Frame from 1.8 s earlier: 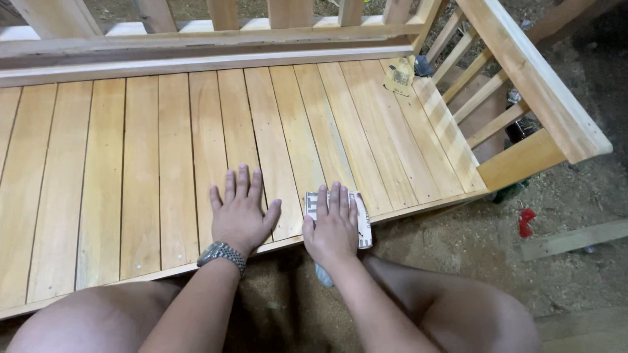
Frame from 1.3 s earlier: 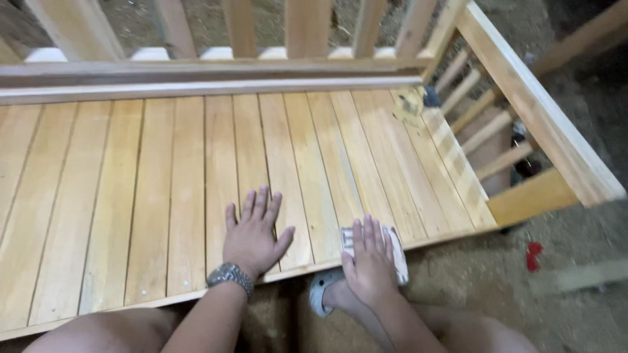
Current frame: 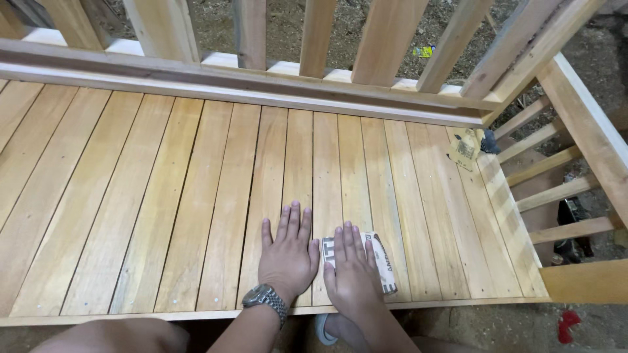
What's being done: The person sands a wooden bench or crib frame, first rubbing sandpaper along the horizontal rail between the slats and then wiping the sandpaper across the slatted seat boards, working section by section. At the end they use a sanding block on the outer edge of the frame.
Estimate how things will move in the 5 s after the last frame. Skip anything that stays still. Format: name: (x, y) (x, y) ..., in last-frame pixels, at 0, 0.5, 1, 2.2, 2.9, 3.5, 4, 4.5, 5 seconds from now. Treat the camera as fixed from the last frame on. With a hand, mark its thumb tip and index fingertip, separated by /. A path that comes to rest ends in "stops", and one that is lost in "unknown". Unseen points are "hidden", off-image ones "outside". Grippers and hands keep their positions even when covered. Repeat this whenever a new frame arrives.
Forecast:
white printed sandpaper sheet: (358, 262) (353, 213) (338, 160) (345, 159) (365, 161) (382, 179) (393, 240) (397, 207) (405, 187)
left hand: (317, 241)/(306, 207) (317, 234)/(307, 201) (314, 237)/(304, 204) (328, 223)/(304, 184) (330, 223)/(315, 183) (329, 224)/(314, 183) (338, 228)/(320, 185) stops
right hand: (329, 262)/(342, 228) (323, 209)/(342, 181) (313, 157)/(327, 133) (320, 152)/(344, 132) (339, 158)/(361, 138) (357, 175)/(378, 153) (364, 232)/(390, 207) (370, 204)/(394, 183) (380, 183)/(402, 163)

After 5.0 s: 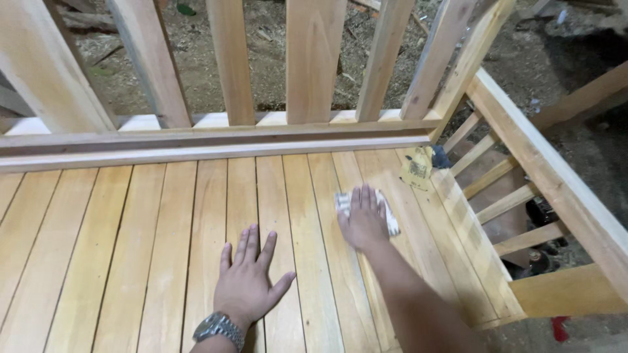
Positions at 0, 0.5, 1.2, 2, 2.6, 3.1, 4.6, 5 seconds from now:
white printed sandpaper sheet: (366, 213) (395, 274) (376, 266) (341, 259) (305, 260) (280, 316) (219, 277) (216, 307)
left hand: (293, 273)/(271, 229) (294, 270)/(272, 229) (296, 265)/(270, 225) (274, 268)/(257, 227) (207, 295)/(188, 256) (190, 325)/(181, 273) (158, 312)/(145, 276) (163, 312)/(142, 277)
right hand: (340, 213)/(359, 188) (365, 265)/(388, 237) (347, 261)/(367, 233) (312, 261)/(330, 229) (274, 263)/(291, 229) (244, 321)/(265, 277) (186, 286)/(201, 245) (184, 320)/(197, 273)

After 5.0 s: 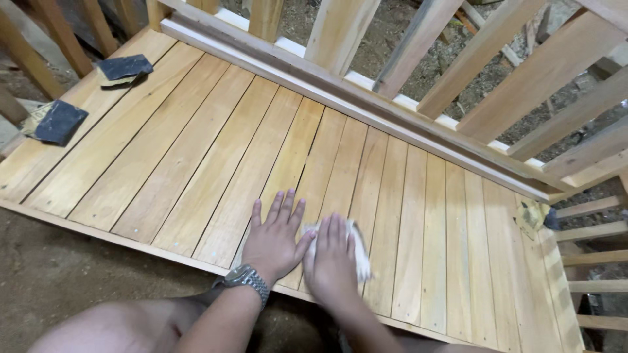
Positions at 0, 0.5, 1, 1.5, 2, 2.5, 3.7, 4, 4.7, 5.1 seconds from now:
white printed sandpaper sheet: (336, 250) (345, 186) (357, 192) (354, 205) (351, 169) (351, 159) (355, 200) (363, 160) (379, 164) (381, 214)
left hand: (312, 232)/(300, 199) (313, 232)/(300, 197) (326, 250)/(308, 197) (333, 237)/(315, 183) (329, 239)/(313, 188) (329, 239)/(313, 189) (329, 238)/(312, 187) (327, 240)/(310, 188) (325, 240)/(309, 191) (332, 228)/(313, 181)
right hand: (309, 247)/(329, 217) (318, 181)/(339, 159) (331, 185)/(349, 163) (329, 203)/(343, 176) (326, 173)/(341, 147) (326, 160)/(349, 138) (333, 210)/(351, 177) (340, 163)/(361, 141) (355, 162)/(377, 144) (357, 213)/(382, 189)

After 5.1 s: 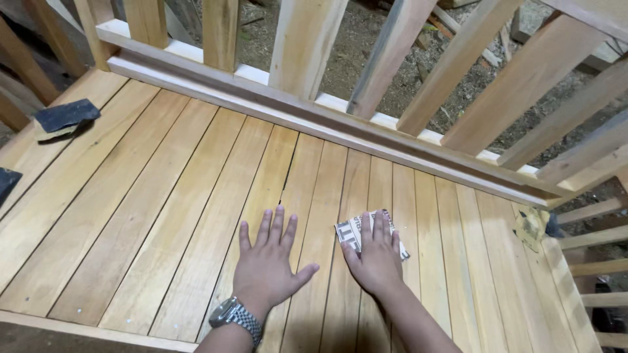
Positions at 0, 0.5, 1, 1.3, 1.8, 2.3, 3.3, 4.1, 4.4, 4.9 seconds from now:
white printed sandpaper sheet: (371, 238) (378, 205) (384, 197) (379, 228) (366, 182) (347, 225) (319, 166) (306, 165) (296, 208) (289, 170)
left hand: (317, 266)/(292, 214) (316, 265)/(291, 214) (316, 265)/(291, 214) (316, 265)/(292, 215) (317, 263)/(293, 212) (320, 261)/(295, 210) (256, 248)/(243, 203) (262, 244)/(242, 199) stops
right hand: (346, 240)/(369, 211) (355, 205)/(377, 183) (360, 195)/(384, 176) (353, 233)/(377, 204) (341, 183)/(362, 161) (324, 230)/(340, 195) (294, 165)/(315, 143) (281, 168)/(301, 144) (272, 218)/(290, 184) (263, 178)/(283, 151)

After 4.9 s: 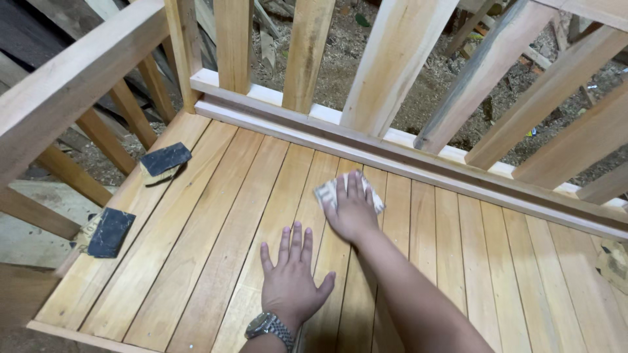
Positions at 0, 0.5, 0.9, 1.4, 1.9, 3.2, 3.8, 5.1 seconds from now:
white printed sandpaper sheet: (348, 197) (343, 187) (347, 234) (349, 210) (371, 195) (321, 306) (323, 311) (300, 250)
left hand: (331, 274)/(307, 227) (331, 276)/(303, 229) (332, 276)/(303, 228) (330, 277)/(302, 226) (317, 259)/(305, 224) (281, 243)/(281, 219) (334, 302)/(330, 264) (326, 274)/(324, 239)
right hand: (323, 206)/(341, 178) (319, 194)/(334, 168) (324, 248)/(336, 211) (327, 221)/(342, 191) (348, 201)/(362, 175) (295, 321)/(312, 274) (341, 321)/(333, 295) (359, 271)/(372, 244)

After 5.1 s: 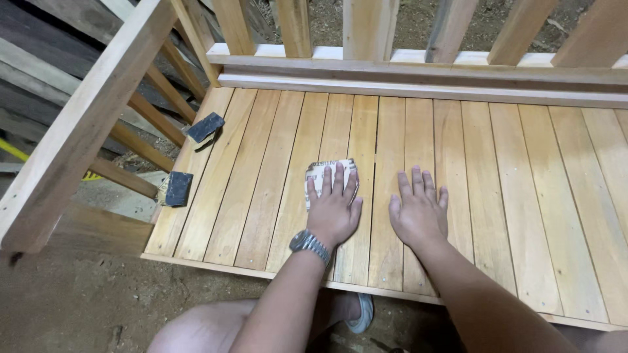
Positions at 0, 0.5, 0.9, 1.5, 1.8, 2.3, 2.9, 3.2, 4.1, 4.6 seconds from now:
white printed sandpaper sheet: (332, 186) (321, 208) (317, 221) (312, 225) (304, 209) (296, 232) (302, 209) (299, 220) (318, 182) (320, 181)
left hand: (359, 203)/(353, 173) (349, 226)/(342, 193) (344, 236)/(339, 202) (339, 241)/(333, 205) (335, 227)/(324, 194) (321, 249)/(313, 214) (330, 227)/(321, 194) (328, 240)/(320, 206) (348, 195)/(336, 166) (347, 196)/(340, 165)
right hand: (394, 198)/(404, 172) (378, 193)/(395, 168) (362, 193)/(375, 165) (360, 195)/(374, 167) (361, 198)/(374, 170) (361, 198)/(375, 169) (361, 196)/(375, 168) (363, 194)/(377, 167) (359, 191)/(369, 165) unknown

